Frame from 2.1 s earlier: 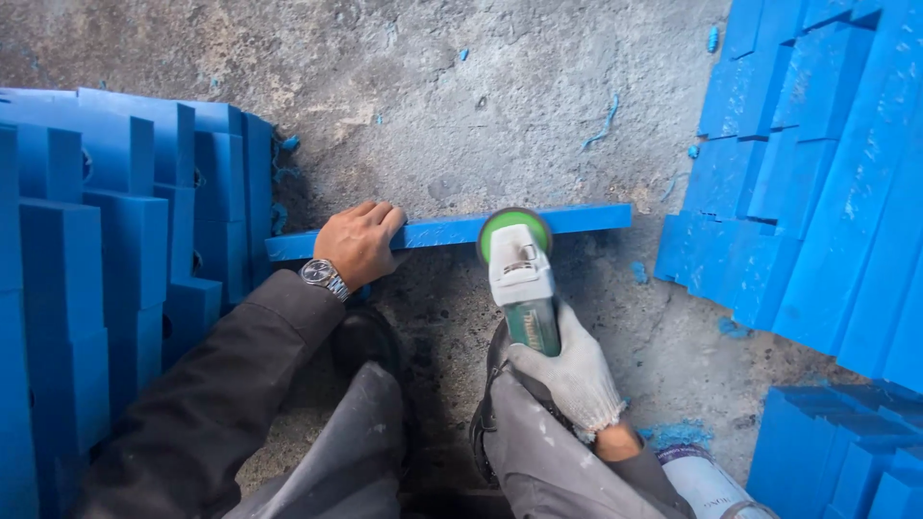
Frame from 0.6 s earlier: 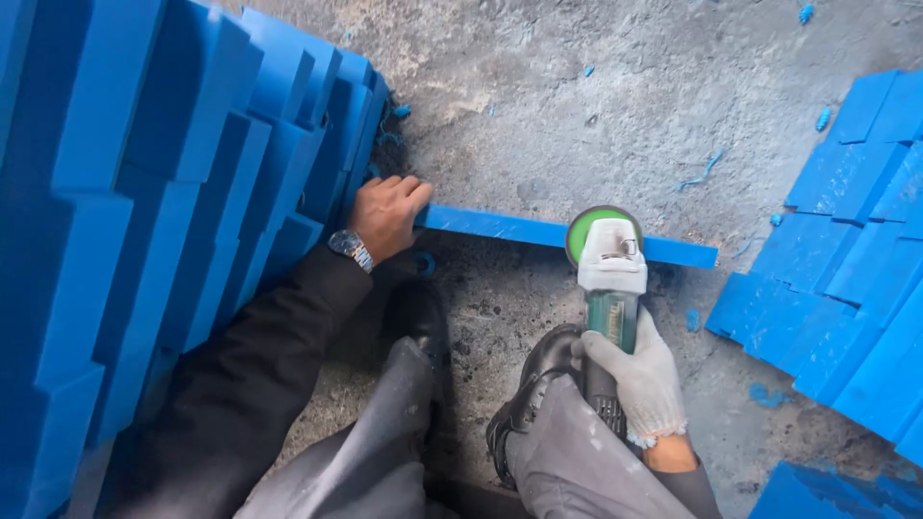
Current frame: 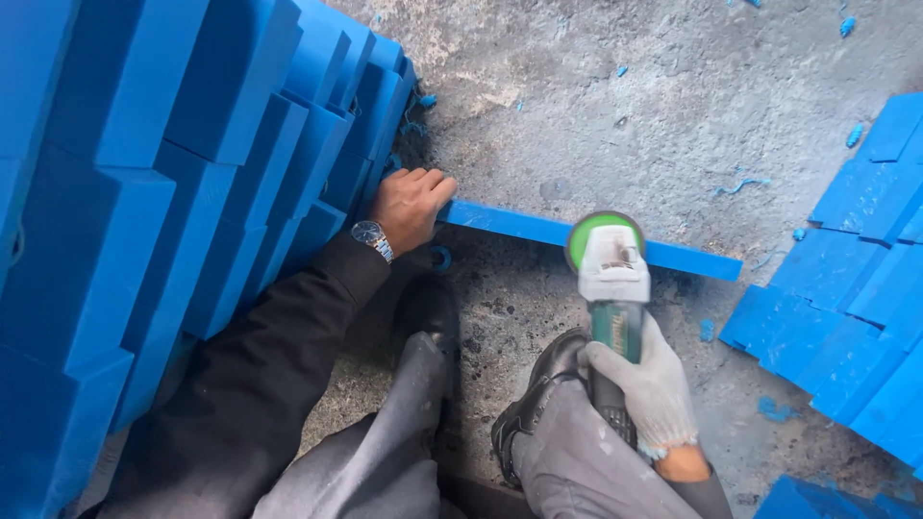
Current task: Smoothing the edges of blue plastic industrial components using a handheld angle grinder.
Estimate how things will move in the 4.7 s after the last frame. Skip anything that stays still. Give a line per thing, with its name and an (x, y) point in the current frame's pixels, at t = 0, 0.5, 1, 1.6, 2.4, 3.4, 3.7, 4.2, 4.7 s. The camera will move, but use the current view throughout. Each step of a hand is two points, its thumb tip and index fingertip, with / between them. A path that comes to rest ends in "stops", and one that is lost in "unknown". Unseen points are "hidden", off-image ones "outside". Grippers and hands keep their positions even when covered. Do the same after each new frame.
angle grinder with green disc: (614, 300) (614, 314) (645, 341) (739, 406) (582, 304) (578, 299) (521, 282) (603, 312) (702, 339)
long blue plastic bar: (557, 234) (559, 233) (561, 239) (646, 266) (661, 257) (656, 252) stops
left hand: (445, 193)/(447, 190) (446, 191)/(447, 188) (442, 213)/(452, 193) (503, 238)/(512, 231) (477, 250)/(492, 211) (478, 232)/(489, 208) (479, 235)/(492, 202) (476, 232)/(491, 209) (477, 243)/(492, 210)
right hand: (586, 352)/(599, 317) (588, 369)/(598, 334) (625, 396)/(634, 356) (704, 442)/(709, 396) (543, 333)/(560, 316) (545, 323)/(553, 313) (506, 310)/(515, 291) (575, 331)/(575, 317) (683, 342)/(676, 320)

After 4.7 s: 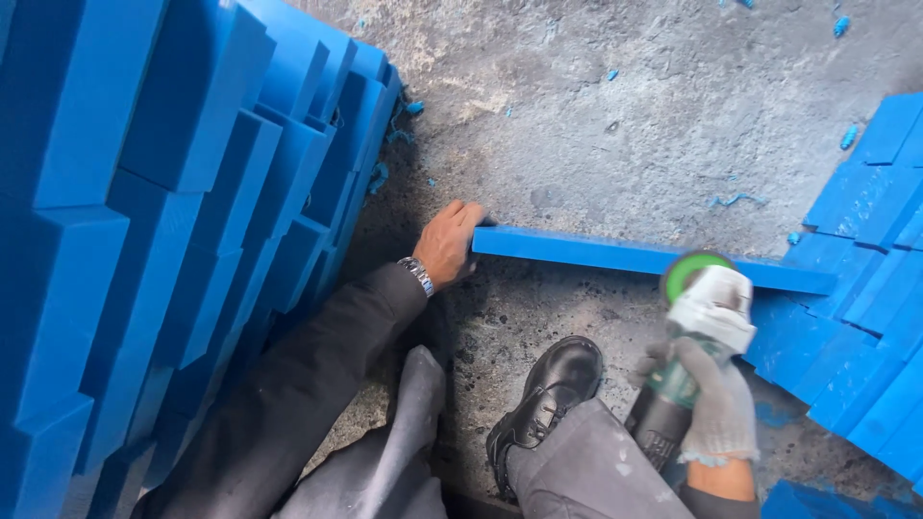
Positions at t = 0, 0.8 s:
angle grinder with green disc: (697, 346) (786, 390)
right hand: (678, 349)/(671, 327) (757, 377)/(756, 377)

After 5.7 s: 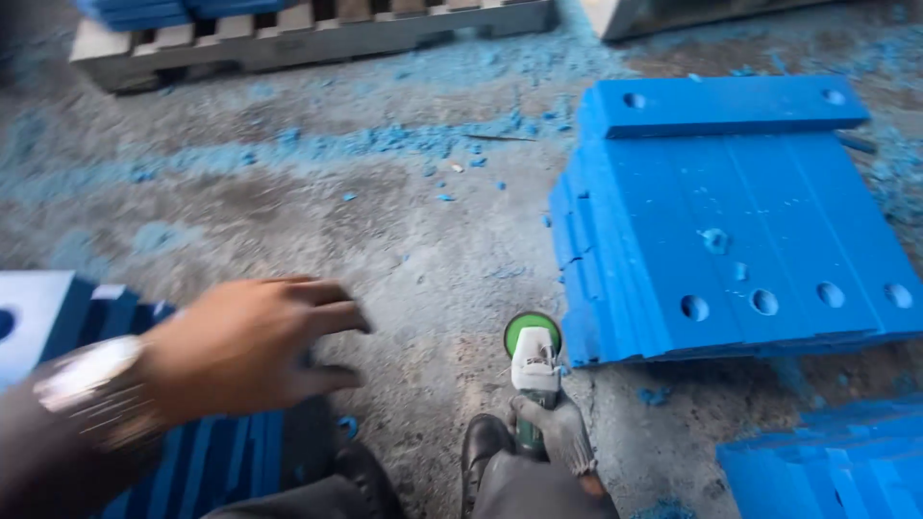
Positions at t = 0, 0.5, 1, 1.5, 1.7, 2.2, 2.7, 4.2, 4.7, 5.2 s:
angle grinder with green disc: (534, 381) (563, 408) (559, 401) (555, 402) (553, 405) (573, 421) (589, 443) (557, 404) (569, 405) (557, 417)
long blue plastic bar: (731, 105) (743, 107) (720, 114) (739, 113) (717, 127) (631, 192) (419, 326) (397, 352) (403, 347) (408, 344)
left hand: (337, 363)/(348, 300) (671, 178)/(687, 131) (614, 210)/(637, 178) (626, 171)/(613, 112) (659, 137)/(660, 113) (548, 217)/(541, 215) (405, 392)/(396, 369) stops
right hand: (526, 417)/(523, 412) (562, 427)/(555, 423) (543, 428)/(547, 411) (540, 432)/(541, 417) (539, 434)/(540, 417) (560, 449)/(553, 447) (581, 469)/(569, 463) (542, 420)/(542, 416) (559, 420)/(556, 410) (547, 437)/(543, 441)

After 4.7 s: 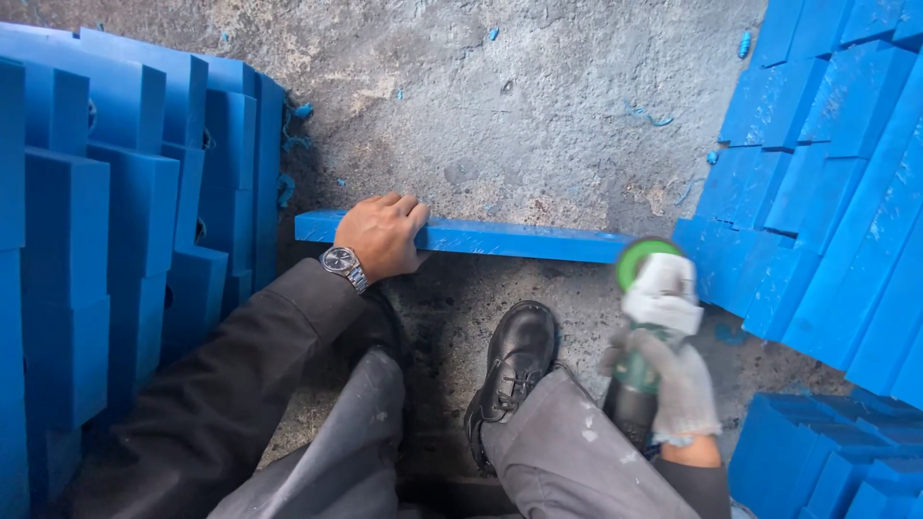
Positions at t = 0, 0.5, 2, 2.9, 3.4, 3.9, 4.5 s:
angle grinder with green disc: (655, 326) (630, 333) (582, 294) (520, 284) (637, 296) (612, 284) (455, 281)
long blue plastic bar: (479, 236) (479, 236) (470, 229) (460, 224) (493, 224) (523, 229) (538, 230)
left hand: (425, 243)/(418, 215) (425, 241)/(420, 214) (349, 214)/(350, 201) (344, 212)/(346, 198) (336, 234)/(316, 198) (362, 244)/(372, 206) (379, 232)/(378, 210)
right hand: (637, 344)/(629, 320) (612, 355)/(597, 349) (574, 313)/(565, 303) (509, 317)/(507, 294) (637, 306)/(624, 283) (614, 284)/(599, 279) (426, 313)/(454, 290)

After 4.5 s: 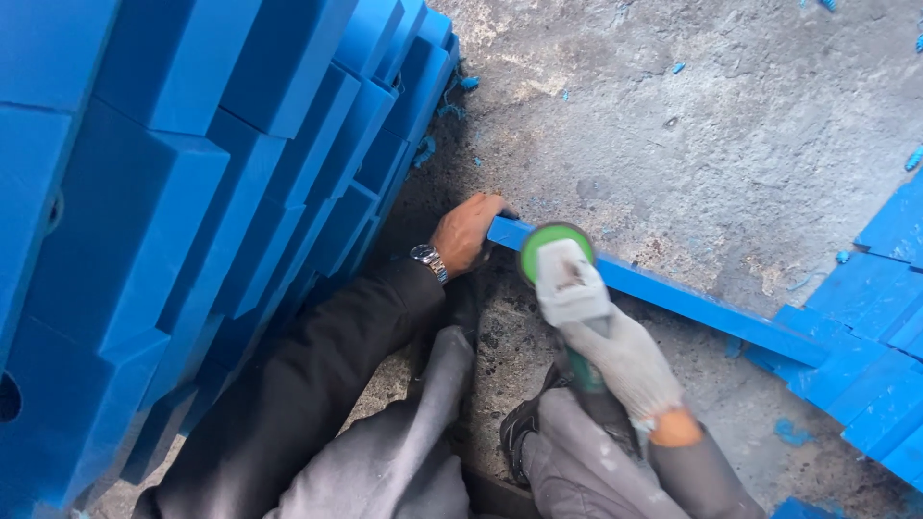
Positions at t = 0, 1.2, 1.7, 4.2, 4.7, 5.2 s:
angle grinder with green disc: (577, 313) (550, 305) (592, 321) (856, 471) (815, 457) (780, 439)
long blue plastic bar: (656, 291) (648, 288) (653, 288) (658, 188) (623, 190) (612, 264)
left hand: (495, 236)/(505, 215) (494, 231)/(503, 215) (488, 230)/(505, 214) (597, 312)/(608, 311) (614, 211)/(625, 206) (612, 264)/(620, 254)
right hand: (545, 333)/(566, 320) (538, 324)/(538, 301) (582, 339)/(582, 320) (872, 517)/(856, 430) (828, 478)/(801, 409) (789, 446)/(765, 414)

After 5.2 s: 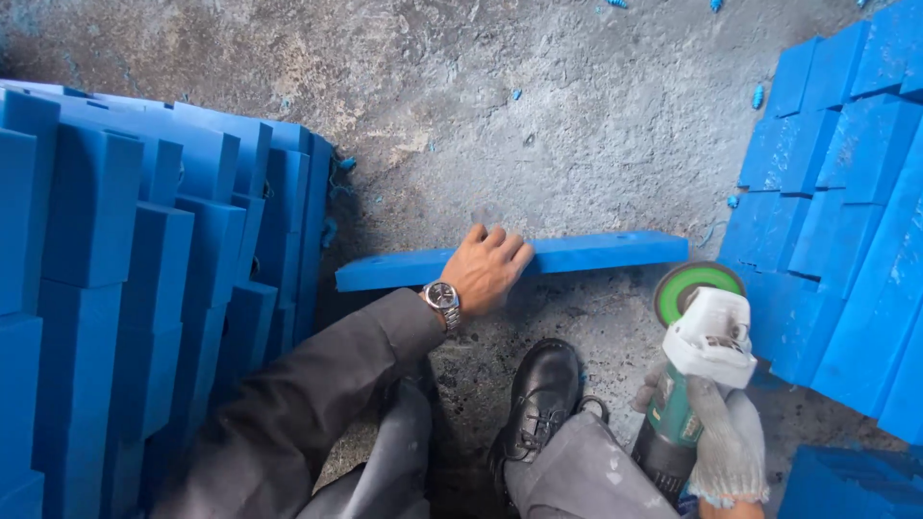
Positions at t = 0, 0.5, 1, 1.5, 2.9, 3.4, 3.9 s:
angle grinder with green disc: (697, 372) (697, 323) (562, 323) (611, 308) hidden hidden (685, 360)
long blue plastic bar: (515, 259) (509, 258) (507, 258) (511, 255) (617, 174) (429, 141) (437, 148)
left hand: (515, 259)/(519, 248) (414, 273)/(412, 255) (419, 283)/(414, 256) (421, 279)/(418, 252) (607, 209)/(649, 140) (489, 257)/(476, 197) (484, 247)/(467, 212)
right hand: (699, 378)/(684, 352) (697, 320)/(684, 304) (546, 336)/(551, 327) (582, 324)/(590, 318) unknown

